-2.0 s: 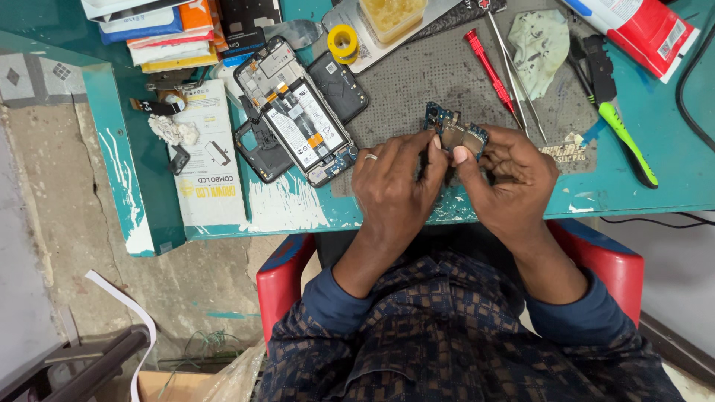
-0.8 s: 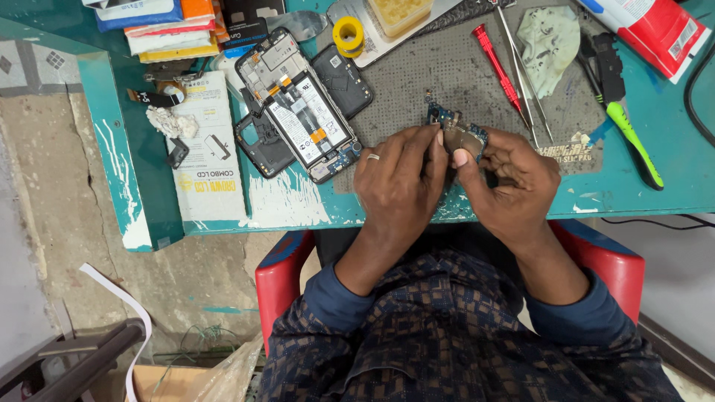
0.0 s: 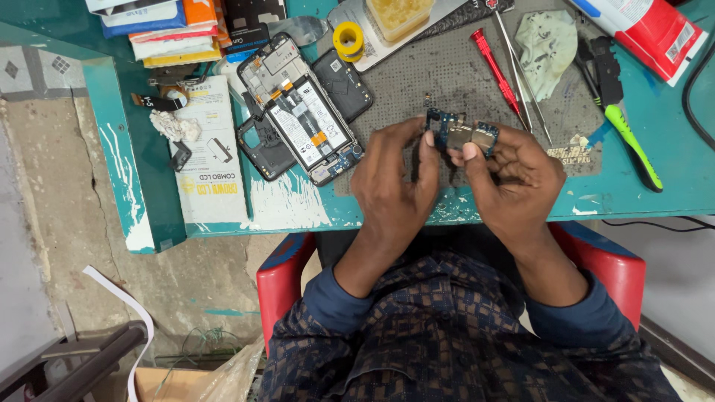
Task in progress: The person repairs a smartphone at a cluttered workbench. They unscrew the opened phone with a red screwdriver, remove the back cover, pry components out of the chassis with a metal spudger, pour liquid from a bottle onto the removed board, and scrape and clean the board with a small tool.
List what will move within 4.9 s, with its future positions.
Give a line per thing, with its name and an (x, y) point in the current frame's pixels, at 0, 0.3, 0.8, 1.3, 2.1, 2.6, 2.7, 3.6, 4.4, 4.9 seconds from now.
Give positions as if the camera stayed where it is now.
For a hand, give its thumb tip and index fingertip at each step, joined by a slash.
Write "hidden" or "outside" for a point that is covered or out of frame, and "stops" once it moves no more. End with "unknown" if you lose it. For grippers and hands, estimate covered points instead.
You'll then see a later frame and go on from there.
blue phone circuit board: (461, 132) (452, 131) (461, 131) (452, 127) (459, 124) (514, 116) (516, 116) (514, 117) (488, 128) (466, 135)
tiny phone camera module: hidden hidden hidden hidden (412, 137) (435, 121) hidden hidden (337, 102) (337, 102)
left hand: (428, 137)/(420, 121) (414, 131)/(410, 118) (428, 138)/(431, 125) (413, 148)/(421, 120) (404, 141)/(402, 109) (433, 131)/(439, 93) (433, 134)/(454, 90) (428, 138)/(432, 121) (429, 141)/(405, 101) (441, 157)/(427, 118)
right hand: (468, 148)/(478, 128) (472, 154)/(467, 138) (471, 153)/(461, 145) (462, 153)/(454, 144) (483, 147)/(487, 135) (520, 134)/(533, 127) (520, 134)/(534, 125) (522, 132)/(533, 129) (513, 131)/(527, 104) (507, 137)/(502, 113)

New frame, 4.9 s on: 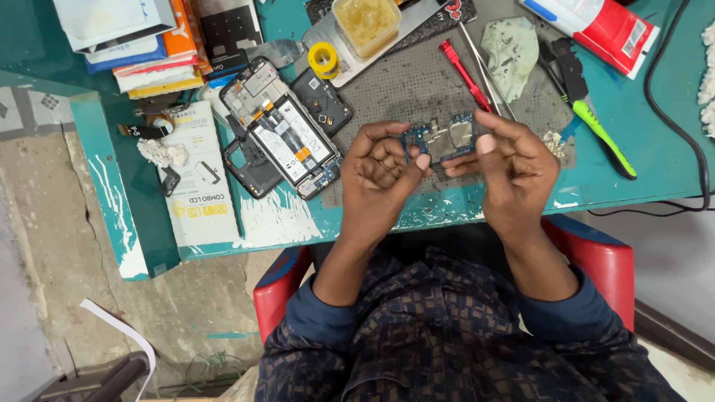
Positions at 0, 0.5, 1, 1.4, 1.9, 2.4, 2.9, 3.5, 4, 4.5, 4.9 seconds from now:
blue phone circuit board: (445, 140) (458, 163) (422, 167) (415, 193) (407, 205) (419, 215) (427, 219) (428, 209) (433, 202) (433, 197) (432, 195)
dark glue cleaner bottle: outside outside outside outside (595, 111) (612, 148) (620, 142) (625, 128) (593, 153) (576, 159) (582, 161)
left hand: (423, 161)/(407, 126) (448, 203)/(437, 171) (426, 217)/(408, 111) (418, 256)/(405, 141) (412, 266)/(392, 144) (423, 276)/(408, 154) (430, 280)/(414, 162) (431, 270)/(416, 154) (439, 263)/(421, 154) (444, 255)/(419, 152) (442, 251)/(416, 151)
right hand: (483, 138)/(478, 116) (484, 140)/(502, 116) (541, 102)/(592, 74) (605, 10)/outside (550, 145)/(633, 110) (584, 176)/(576, 179) (589, 167)/(587, 173) (585, 148)/(590, 153) (562, 180)/(557, 193) (555, 189)/(531, 201) (558, 194)/(537, 202)

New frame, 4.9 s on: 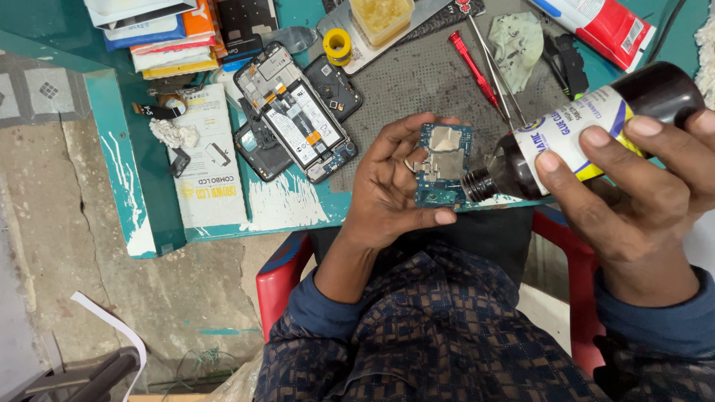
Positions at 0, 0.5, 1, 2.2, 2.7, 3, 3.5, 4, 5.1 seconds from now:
blue phone circuit board: (442, 164) (429, 161) (423, 157) (424, 152) (410, 160) (414, 165) (408, 163) (415, 158) (414, 166)
dark glue cleaner bottle: (587, 132) outside hidden hidden hidden hidden hidden hidden hidden
green and black brush: (556, 65) (556, 65) (556, 65) (487, 177) (506, 169) (501, 192) (503, 195) (493, 194) (484, 192)
left hand: (451, 219)/(428, 121) (436, 204)/(425, 115) (421, 203)/(424, 113) (413, 192)/(427, 114) (391, 201)/(417, 120) (400, 207)/(421, 120) (386, 204)/(415, 119) (393, 196)/(422, 118) (398, 211)/(423, 123)
right hand: (562, 167)/(543, 171) (631, 79)/outside outside (486, 206)/(453, 161) (508, 202)/(491, 162) (507, 215)/(484, 181) (501, 220)/(481, 187) (489, 230)/(458, 184) (480, 215)/(454, 184)

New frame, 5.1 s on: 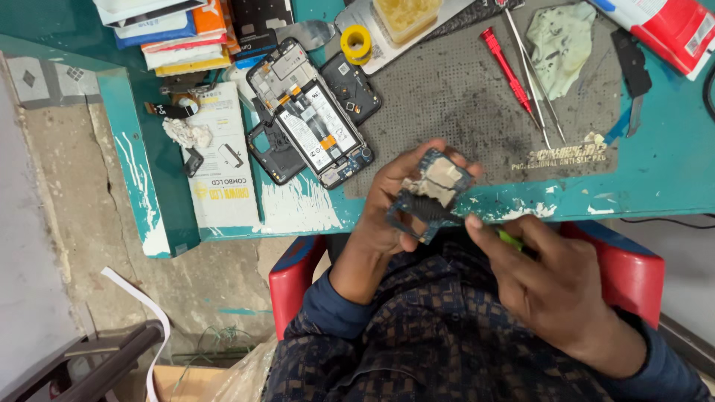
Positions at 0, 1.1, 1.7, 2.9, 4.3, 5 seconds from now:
blue phone circuit board: (430, 193) (433, 179) (427, 176) (436, 175) (424, 178) (438, 206)
green and black brush: (505, 236) (526, 213) (484, 220) (493, 213) (524, 219) (533, 188)
left hand: (411, 244)/(442, 145) (413, 228)/(444, 133) (397, 220)/(442, 130) (415, 222)/(442, 125) (390, 221)/(437, 133) (409, 249)/(459, 157)
right hand: (499, 246)/(472, 216) (519, 229)/(504, 193) (478, 234)/(458, 201) (485, 229)/(468, 197) (510, 222)/(509, 189) (464, 230)/(504, 170)

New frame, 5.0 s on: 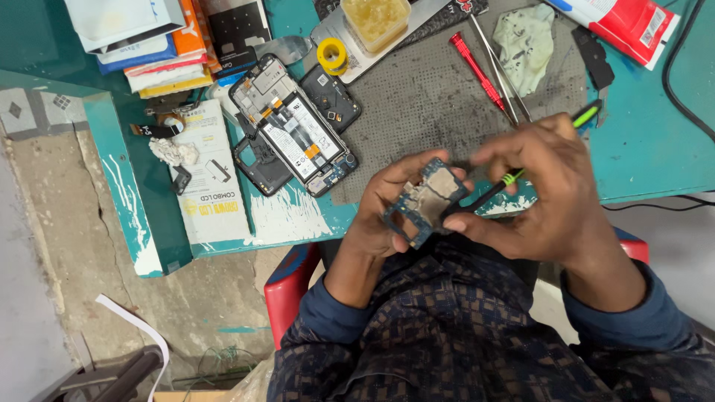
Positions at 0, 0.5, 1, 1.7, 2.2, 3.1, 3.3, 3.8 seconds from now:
blue phone circuit board: (426, 201) (414, 197) (429, 200) (423, 184) (416, 174) (402, 155) (401, 160) (405, 174)
green and black brush: (514, 175) (516, 176) (534, 171) (529, 173) (494, 198) (493, 177) (489, 177) (496, 206)
left hand: (401, 244)/(443, 153) (395, 243)/(425, 147) (417, 254)/(434, 155) (416, 237)/(419, 138) (408, 225)/(411, 130) (388, 198)/(401, 112) (390, 204)/(397, 120) (397, 220)/(400, 127)
right hand: (452, 221)/(485, 160) (449, 203)/(489, 154) (471, 171)/(509, 176) (472, 159)/(502, 164) (452, 197)/(471, 194) (459, 175)/(462, 178) (457, 178)/(465, 182) (459, 198)/(475, 206)

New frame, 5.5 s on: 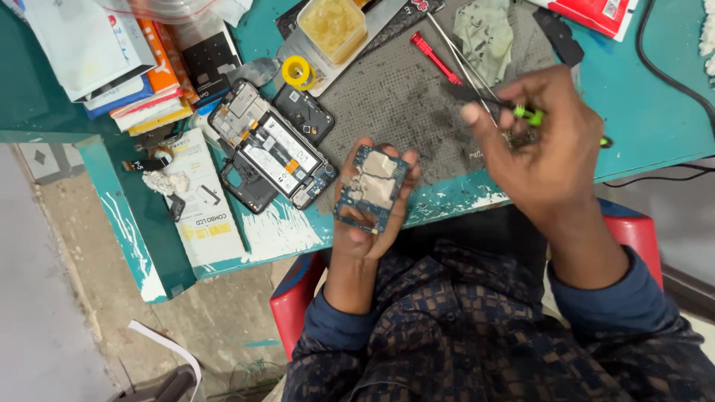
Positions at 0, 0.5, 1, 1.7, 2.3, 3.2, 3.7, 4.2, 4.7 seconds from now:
blue phone circuit board: (372, 189) (371, 189) (378, 191) (389, 194) (386, 189) stops
dark glue cleaner bottle: hidden hidden (580, 2) (452, 102) (457, 105) (497, 106) (499, 106) (513, 99) (522, 95)
green and black brush: (527, 115) (458, 82) stops
left hand: (352, 238)/(369, 146) (341, 233)/(384, 138) (338, 235)/(396, 144) (351, 233)/(409, 146) stops

